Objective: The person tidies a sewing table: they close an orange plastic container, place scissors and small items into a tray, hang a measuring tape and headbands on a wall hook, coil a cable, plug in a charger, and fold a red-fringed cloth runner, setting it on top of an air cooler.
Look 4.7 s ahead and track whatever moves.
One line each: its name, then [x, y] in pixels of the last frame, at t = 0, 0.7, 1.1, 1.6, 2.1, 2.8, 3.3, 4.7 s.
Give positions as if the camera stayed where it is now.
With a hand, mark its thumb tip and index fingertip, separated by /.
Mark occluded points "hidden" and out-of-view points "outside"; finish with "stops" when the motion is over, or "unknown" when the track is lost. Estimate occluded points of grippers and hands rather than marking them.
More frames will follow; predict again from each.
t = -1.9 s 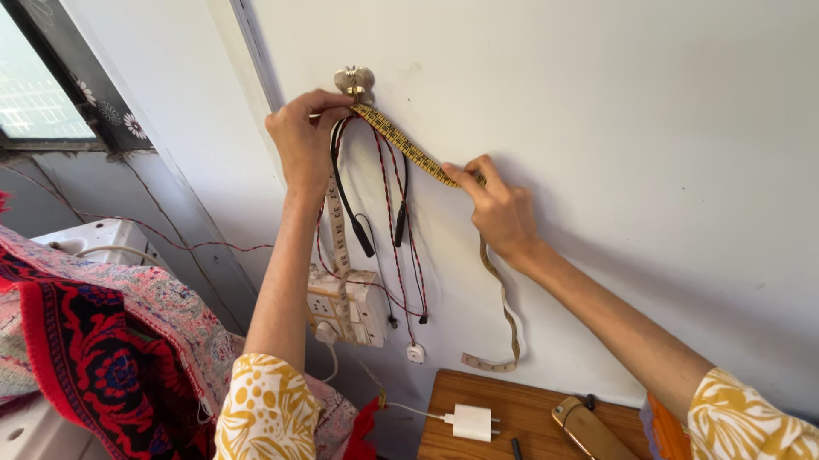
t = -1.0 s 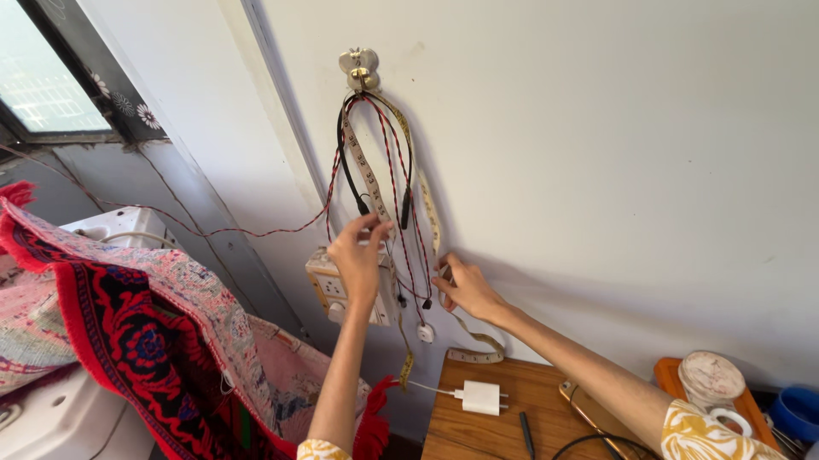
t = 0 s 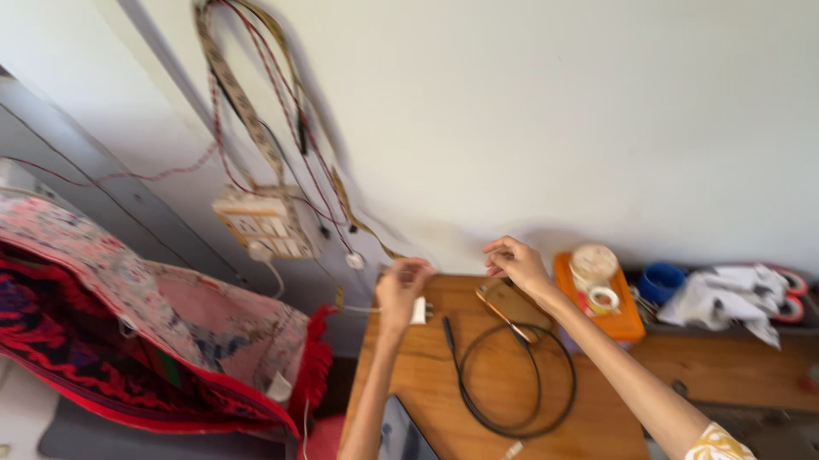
black neckband earphones: [502, 428] [502, 428] [502, 428] [483, 412] [457, 354] [453, 349] [439, 341] [398, 246]
black ring belt: [517, 381] [517, 381] [517, 381] [507, 361] [450, 323] [435, 332] [440, 343] [478, 373]
gold smartphone: [509, 310] [509, 310] [501, 293] [501, 293] [507, 300] [509, 334] stops
left hand: [429, 269]/[422, 264] [466, 365]/[453, 340] [502, 373]/[489, 349] [534, 405]/[526, 383] [458, 351]/[448, 349] [455, 293]/[468, 297] [435, 296]/[438, 312] [403, 222]/[390, 231]
right hand: [496, 257]/[488, 253] [508, 328]/[511, 302] [502, 310]/[513, 290] [496, 313]/[520, 284] [494, 311]/[517, 285] [483, 277]/[478, 240] [469, 312]/[451, 285] [465, 279]/[459, 242]

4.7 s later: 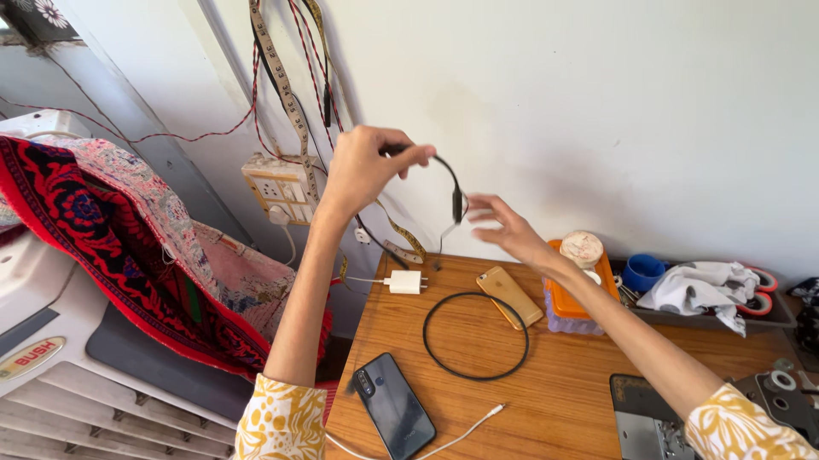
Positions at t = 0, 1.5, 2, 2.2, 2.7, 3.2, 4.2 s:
black neckband earphones: [429, 156] outside outside outside outside stops
black ring belt: [475, 336] [475, 336] [475, 336] [475, 336] [475, 336] [475, 336] [406, 202]
left hand: [432, 148]/[420, 160] [251, 68]/[243, 54] [291, 117]/[280, 112] [318, 155]/[319, 153] [365, 200]/[337, 189] [408, 263]/[401, 265] [369, 204]/[346, 197]
right hand: [474, 229]/[471, 201] [352, 35]/[333, 5] [355, 102]/[360, 70] [373, 136]/[374, 117] [409, 195]/[401, 188] [502, 298]/[502, 283] [425, 169]/[421, 163]

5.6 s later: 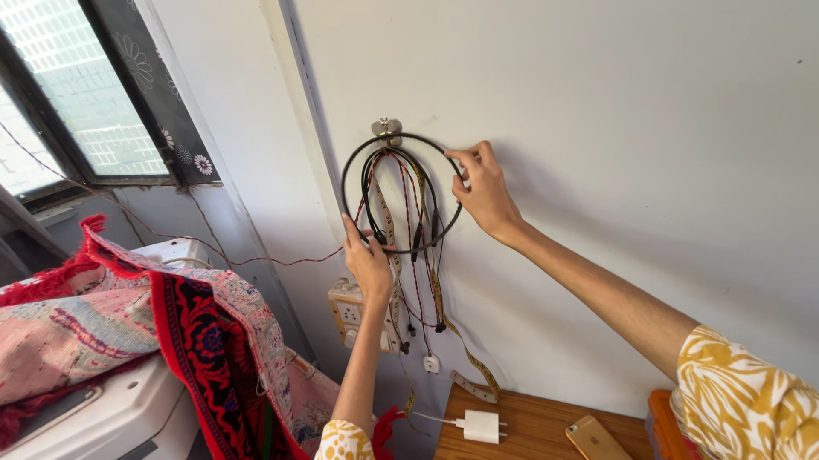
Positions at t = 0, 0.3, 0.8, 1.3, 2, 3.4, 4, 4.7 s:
white charger with cable: [481, 427] [481, 427] [481, 427] [481, 427] [481, 393] [354, 293] [348, 285] [354, 303]
left hand: [371, 241]/[343, 215] [379, 253]/[356, 223] [389, 252]/[358, 229] [473, 373]/[464, 351] [483, 421]/[465, 392] [362, 313]/[341, 295] [357, 300]/[336, 282] [368, 375]/[369, 379]
right hand: [457, 180]/[447, 157] [445, 200]/[436, 175] [455, 205]/[453, 177] [496, 334]/[486, 325] [489, 413]/[484, 382] [361, 300]/[360, 308] [358, 288]/[355, 295] [411, 374]/[405, 373]

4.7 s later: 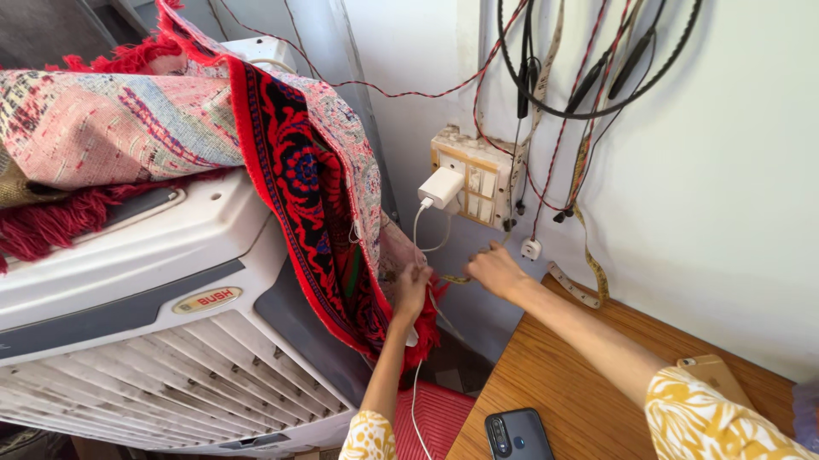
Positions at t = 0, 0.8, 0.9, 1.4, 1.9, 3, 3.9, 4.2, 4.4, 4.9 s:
dark blue smartphone: [518, 437] [518, 437] [518, 437] [507, 452] [611, 407] [653, 373] stops
white charger with cable: [440, 188] [440, 188] [440, 188] [427, 181] [427, 178] [424, 170] stops
left hand: [428, 267]/[426, 270] [439, 303]/[432, 293] [455, 321]/[452, 313] [430, 382]/[401, 372] [447, 367]/[453, 356] [529, 290]/[535, 283] [611, 417]/[601, 404] outside/[599, 402] outside/[588, 399] outside/[594, 426]
right hand: [475, 279]/[468, 275] [543, 318]/[523, 302] [538, 333]/[528, 316] outside/[500, 392] [582, 417]/[601, 360] [620, 338]/[601, 349] [619, 410]/[620, 409] [652, 399]/[634, 386] [661, 406]/[654, 370] [639, 416]/[642, 388]

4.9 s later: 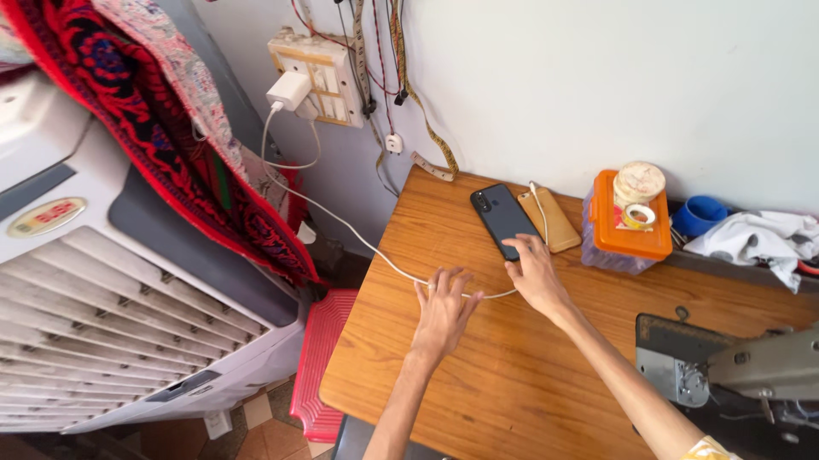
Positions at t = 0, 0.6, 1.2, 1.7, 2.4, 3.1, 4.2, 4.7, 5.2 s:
red-fringed cloth runner: [141, 96] [141, 96] [141, 96] [141, 96] [65, 17] [186, 57] [195, 62] [222, 58] [194, 66]
left hand: [479, 296]/[469, 275] [436, 286]/[438, 271] [105, 456]/[125, 421] outside outside outside outside outside outside
right hand: [508, 262]/[507, 240] [464, 269]/[456, 240] [273, 367]/[253, 334] outside outside [94, 10]/[149, 23] [85, 9]/outside outside outside

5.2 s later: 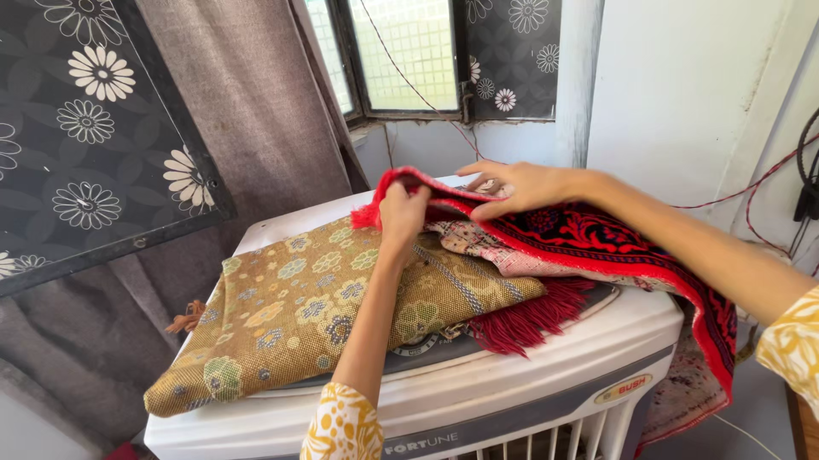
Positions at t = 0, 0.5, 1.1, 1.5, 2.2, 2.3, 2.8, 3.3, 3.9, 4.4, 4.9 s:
red-fringed cloth runner: [563, 240] [532, 229] [557, 227] [679, 230] outside [803, 361] [762, 378] [726, 372] [733, 348] [706, 310] [657, 326]
left hand: [425, 189]/[418, 187] [461, 168]/[423, 123] [526, 145]/[515, 80] [579, 178]/[553, 96] [680, 124]/[725, 97] [695, 130]/[710, 108] [720, 182]/[673, 124] [608, 242]/[597, 241] [774, 129]/[801, 97] [679, 110]/[675, 118] [666, 15]/[654, 32]
right hand: [477, 215]/[462, 179] [489, 156]/[482, 131] [599, 105]/[604, 74] outside outside outside outside outside [792, 352]/outside [690, 399]/[675, 354] [709, 403]/[679, 368]

